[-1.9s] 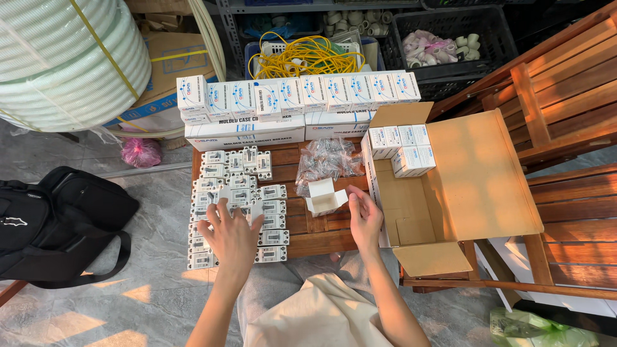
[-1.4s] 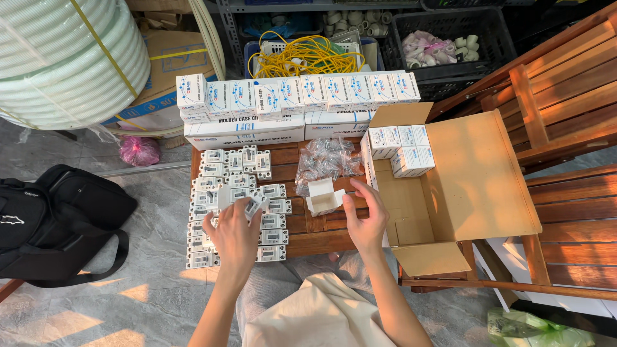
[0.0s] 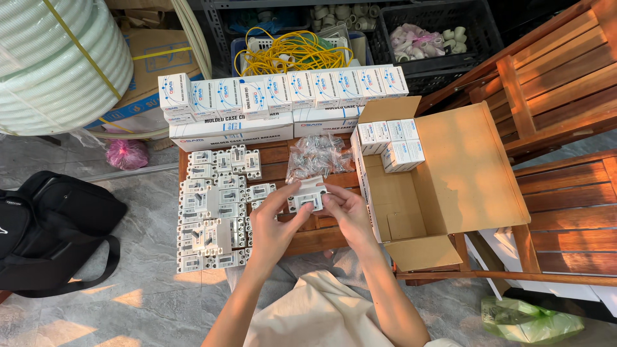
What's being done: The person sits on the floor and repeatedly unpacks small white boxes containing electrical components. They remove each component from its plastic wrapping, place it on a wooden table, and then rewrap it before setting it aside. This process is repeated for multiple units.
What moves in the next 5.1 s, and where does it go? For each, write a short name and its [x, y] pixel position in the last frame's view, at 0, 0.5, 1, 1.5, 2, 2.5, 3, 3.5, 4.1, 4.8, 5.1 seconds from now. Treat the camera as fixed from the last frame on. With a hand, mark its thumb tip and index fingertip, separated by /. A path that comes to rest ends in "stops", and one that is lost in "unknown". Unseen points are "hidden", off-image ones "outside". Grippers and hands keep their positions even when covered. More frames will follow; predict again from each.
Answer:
small white product box: [312, 183] [307, 196] [306, 192] [303, 190] [306, 194] [306, 194] [306, 196] [306, 196] [306, 196] [303, 192] [302, 191]
white circuit breaker: [308, 200] [326, 196] [316, 195] [311, 196] [310, 197] [310, 197] [310, 197] hidden hidden hidden hidden
small clear bag of screws: hidden hidden hidden hidden hidden [335, 158] [302, 174] [296, 186] [301, 190] [303, 198] hidden
left hand: [310, 206]/[299, 186] [306, 213]/[305, 190] [301, 210]/[301, 183] [300, 211]/[300, 183] [299, 212]/[298, 185] [299, 212]/[298, 186] [301, 188]/[293, 173] [296, 192]/[294, 181] [298, 195]/[296, 188] [288, 195]/[289, 193] [289, 196]/[291, 193]
right hand: [322, 197]/[317, 185] [339, 193]/[340, 184] [322, 194]/[334, 185] [311, 197]/[319, 189] [323, 175]/[327, 172] [332, 155]/[332, 152] [308, 167]/[303, 164] [300, 204]/[297, 184] [306, 196]/[305, 186] [303, 203]/[301, 199] [300, 202]/[298, 198]

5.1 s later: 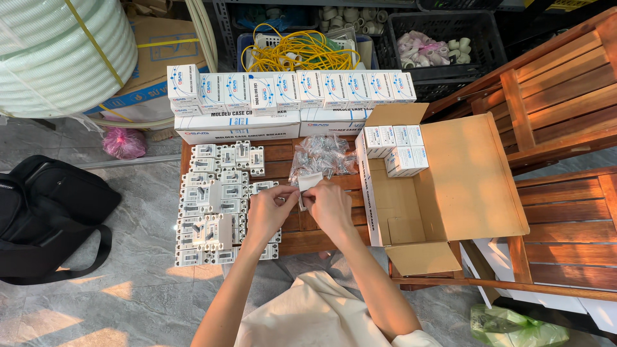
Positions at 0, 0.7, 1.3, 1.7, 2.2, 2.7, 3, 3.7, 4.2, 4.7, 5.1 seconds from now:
left hand: [296, 194]/[297, 192] [304, 203]/[300, 189] [306, 199]/[306, 183] [305, 204]/[310, 187] [304, 202]/[307, 190] [303, 204]/[310, 197] [302, 205]/[309, 200] [302, 205]/[312, 205] [309, 207]/[311, 194] [306, 214]/[307, 190] [302, 219]/[291, 183]
right hand: [305, 201]/[303, 197] [323, 193]/[325, 184] [321, 192]/[318, 180] [321, 193]/[320, 184] [321, 197]/[320, 188] [323, 200]/[321, 192] [324, 201]/[322, 195] [321, 205]/[315, 203] [326, 200]/[330, 182] [316, 196]/[321, 199] [325, 192]/[323, 195]

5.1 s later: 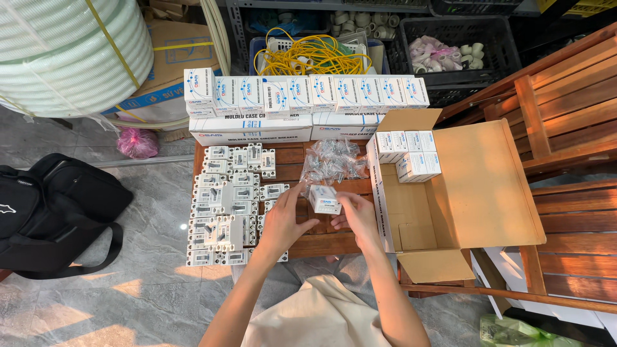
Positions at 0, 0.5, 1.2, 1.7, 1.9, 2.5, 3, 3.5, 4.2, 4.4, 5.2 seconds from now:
small white product box: [325, 200] [267, 110] [227, 85] stops
small white product box: [412, 168] [412, 168] [412, 168] [412, 168] [412, 168] [413, 172] [357, 176] [334, 204] [331, 204] [330, 204] [336, 204]
left hand: [314, 222]/[304, 185] [314, 235]/[307, 212] [313, 235]/[308, 215] [315, 235]/[309, 214] [315, 234]/[309, 215] [316, 235]/[311, 215] [315, 233]/[310, 214] [319, 213]/[327, 199] [319, 214]/[323, 198] [321, 212]/[322, 198] [332, 214]/[335, 199]
right hand: [338, 196]/[335, 198] [274, 121]/[285, 114] [234, 92]/[241, 91] [264, 104]/[263, 99] [336, 126]/[334, 120] [413, 184]/[416, 158] [365, 191]/[366, 159] [340, 213]/[330, 189] [337, 210]/[327, 190] [337, 211]/[327, 190] [341, 214]/[335, 193]

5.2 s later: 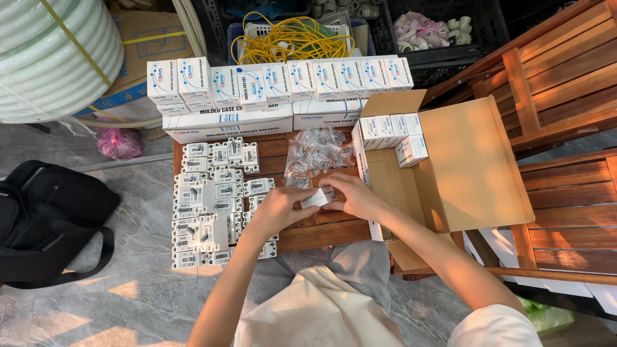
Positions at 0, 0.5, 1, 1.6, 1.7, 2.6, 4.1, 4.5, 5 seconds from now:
small white product box: [318, 198] [321, 198] [318, 181] [314, 185] [314, 186] [316, 192] [311, 201] stops
white circuit breaker: [251, 156] [251, 156] [251, 156] [251, 156] [251, 156] [251, 156] [277, 157] [290, 168] [296, 171]
left hand: [314, 208]/[317, 193] [313, 201]/[321, 192] [318, 184]/[312, 165] [312, 192]/[310, 171] [311, 190]/[309, 170] [293, 195]/[311, 175] [277, 168]/[271, 150] [287, 182]/[283, 162] [292, 183]/[288, 164]
right hand: [325, 207]/[317, 186] [327, 207]/[324, 184] [324, 202]/[324, 176] [321, 202]/[319, 184] [312, 201]/[320, 185] [334, 191]/[330, 182] [310, 171]/[318, 145] [286, 183]/[299, 152] [295, 176]/[300, 154]

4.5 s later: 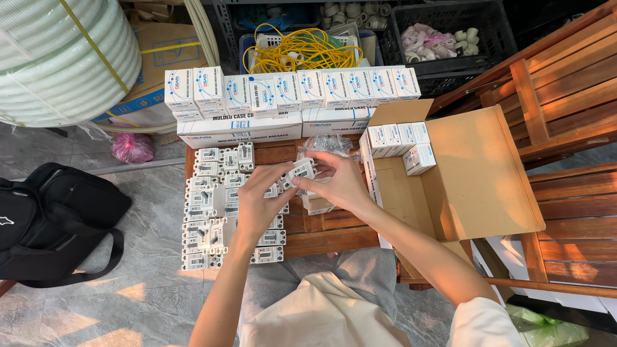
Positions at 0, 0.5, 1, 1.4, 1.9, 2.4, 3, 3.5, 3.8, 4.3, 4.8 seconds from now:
small white product box: [317, 203] [317, 203] [317, 203] [317, 203] [317, 203] [316, 202] [315, 194] [315, 193] [314, 192] [314, 194] [312, 188]
white circuit breaker: [299, 173] [304, 175] [301, 164] [302, 180] [314, 193] [324, 191] [327, 195] [320, 199] [317, 199] [311, 195] [311, 195]
left hand: [296, 185]/[293, 166] [301, 187]/[298, 168] [299, 178]/[280, 155] [299, 181]/[289, 160] [297, 185]/[302, 166] [314, 219]/[307, 195] [315, 214]/[310, 191] [316, 212]/[311, 186] [313, 209]/[309, 183] [312, 211]/[309, 184] [304, 208]/[301, 183]
right hand: [295, 186]/[308, 157] [304, 180]/[309, 160] [300, 182]/[310, 166] [315, 171]/[308, 160] [323, 192]/[311, 170] [331, 197]/[330, 176] [330, 203]/[332, 183] [323, 209]/[324, 190] [321, 208]/[321, 189] [319, 221]/[324, 201] [324, 153]/[320, 140]

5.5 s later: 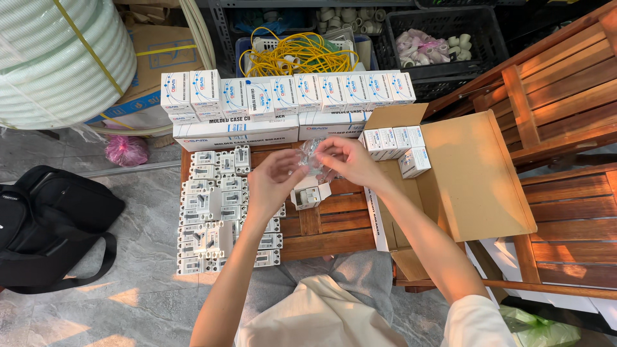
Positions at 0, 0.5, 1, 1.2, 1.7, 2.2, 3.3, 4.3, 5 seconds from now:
small clear bag of screws: [310, 157] [309, 177] [309, 180] [310, 179] [301, 195] hidden hidden hidden hidden
left hand: [308, 170]/[295, 152] [306, 180]/[305, 167] [303, 178]/[304, 172] [305, 183]/[307, 175] [286, 200]/[285, 194] [288, 200]/[287, 193] [298, 199]/[301, 193] [294, 204]/[296, 188] [301, 207]/[308, 203]
right hand: [320, 160]/[315, 154] [316, 192]/[309, 171] [315, 188]/[312, 174] [318, 181]/[313, 175] [304, 195]/[302, 196] [307, 197]/[304, 199] [319, 185]/[318, 180] [321, 201]/[313, 194] [322, 203]/[314, 199]

